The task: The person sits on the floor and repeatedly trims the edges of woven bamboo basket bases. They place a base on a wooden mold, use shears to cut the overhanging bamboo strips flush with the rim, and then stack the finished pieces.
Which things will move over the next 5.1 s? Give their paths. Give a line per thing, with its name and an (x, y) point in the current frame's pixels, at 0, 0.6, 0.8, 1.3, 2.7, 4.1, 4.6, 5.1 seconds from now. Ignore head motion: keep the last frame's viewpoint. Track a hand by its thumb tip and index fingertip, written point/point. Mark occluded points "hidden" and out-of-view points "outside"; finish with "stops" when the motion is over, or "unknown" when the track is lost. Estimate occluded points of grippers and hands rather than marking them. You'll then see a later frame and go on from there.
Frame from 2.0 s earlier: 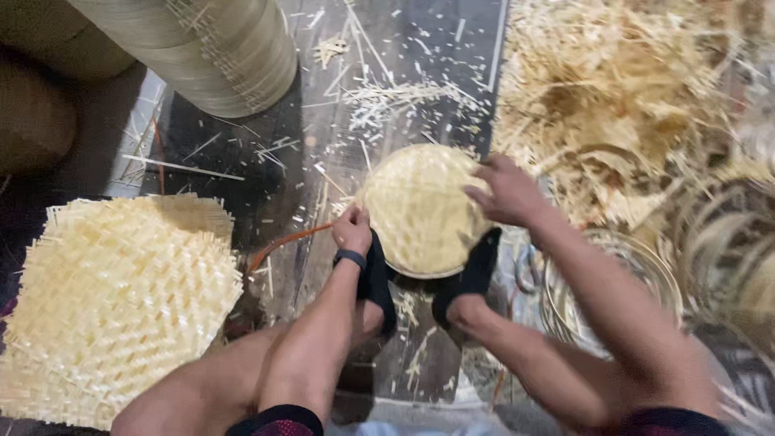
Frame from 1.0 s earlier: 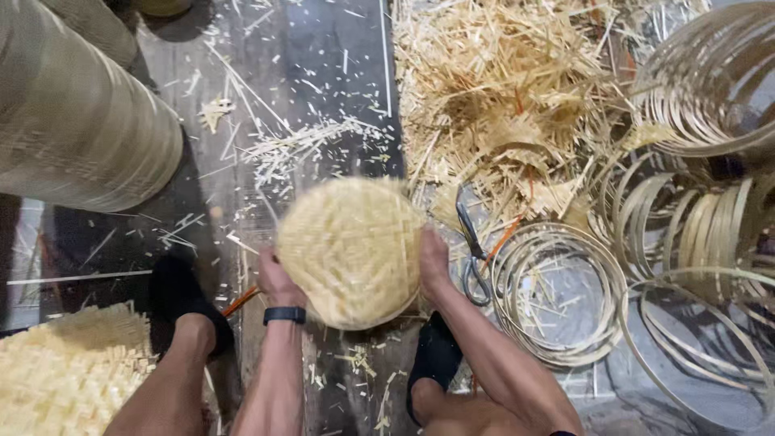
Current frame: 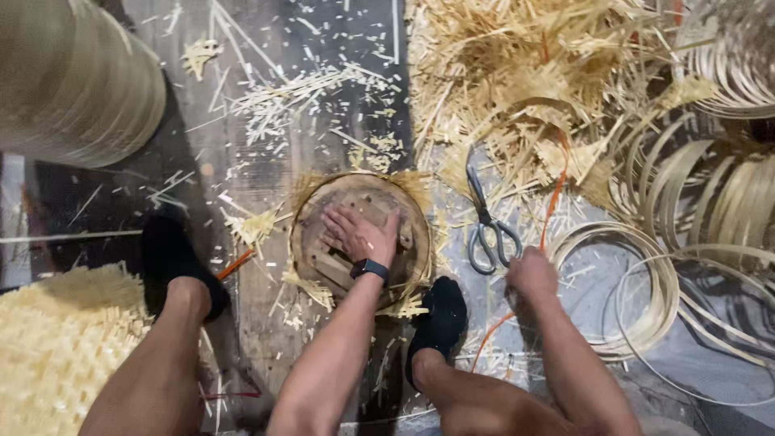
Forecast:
woven bamboo basket base on round wooden mold: (361, 242) (367, 243) (366, 242) (370, 242) (363, 255) (362, 262) stops
metal shears with gray loop handles: (484, 218) (486, 254) (453, 226) (442, 211) (436, 210) (420, 211) (433, 230) (423, 218)
left hand: (395, 212)/(335, 203) (412, 262)/(389, 217) (412, 263)/(389, 217) (405, 272)/(396, 225) (413, 274)/(375, 237) (362, 298)/(379, 266) (417, 268)/(368, 226) (412, 279)/(376, 227)
right hand: (509, 259)/(522, 256) (481, 273)/(497, 266) (458, 246)/(478, 230) (450, 232)/(468, 216) (448, 226)/(466, 201) (431, 219)/(450, 205) (440, 244)/(459, 223) (440, 229)/(466, 227)

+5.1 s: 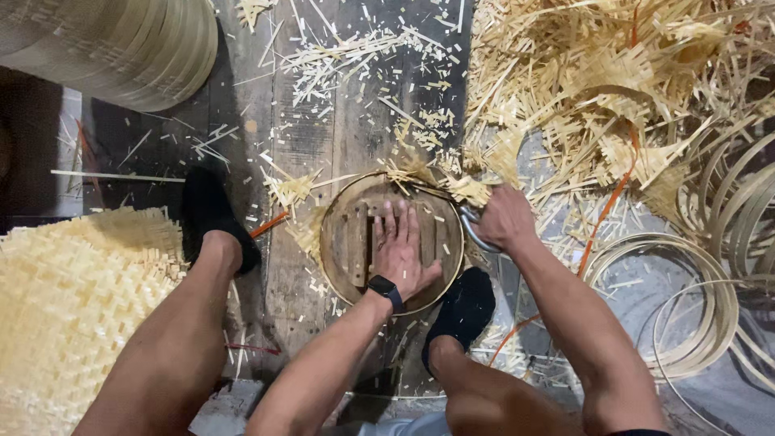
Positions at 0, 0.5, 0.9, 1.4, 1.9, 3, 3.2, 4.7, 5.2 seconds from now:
woven bamboo basket base on round wooden mold: (391, 242) (383, 240) (382, 240) (376, 236) (380, 237) (386, 239) (389, 243) (398, 247) (388, 244)
metal shears with gray loop handles: (458, 203) (457, 199) (451, 202) (450, 202) (449, 205) (491, 205) (466, 200) (530, 214) (530, 214)
left hand: (438, 264)/(409, 207) (419, 279)/(417, 215) (402, 292)/(421, 231) (431, 247)/(391, 214) (428, 271)/(401, 224) (391, 297)/(412, 251) (387, 298)/(410, 257) (421, 184)/(415, 172) (369, 181)/(358, 185)
right hand: (474, 217)/(502, 218) (477, 215)/(499, 224) (468, 212)/(485, 210) (465, 218)/(487, 218) (460, 216)/(488, 212) (493, 218)/(514, 219) (476, 209)/(500, 210) (458, 242)/(460, 244) (455, 248)/(459, 248)

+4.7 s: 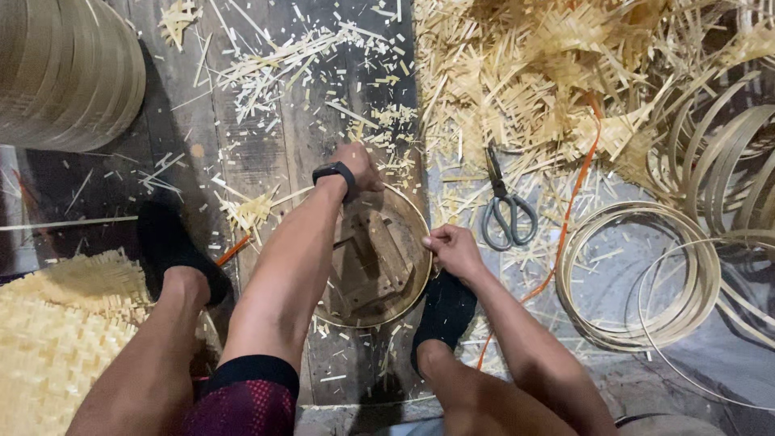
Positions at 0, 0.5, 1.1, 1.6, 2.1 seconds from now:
woven bamboo basket base on round wooden mold: (366, 254) (355, 253) (357, 251) (356, 223) (358, 215)
left hand: (380, 187)/(372, 175) (326, 190)/(316, 195) (289, 251)/(286, 259) (313, 269)/(316, 279) (352, 289)/(353, 296)

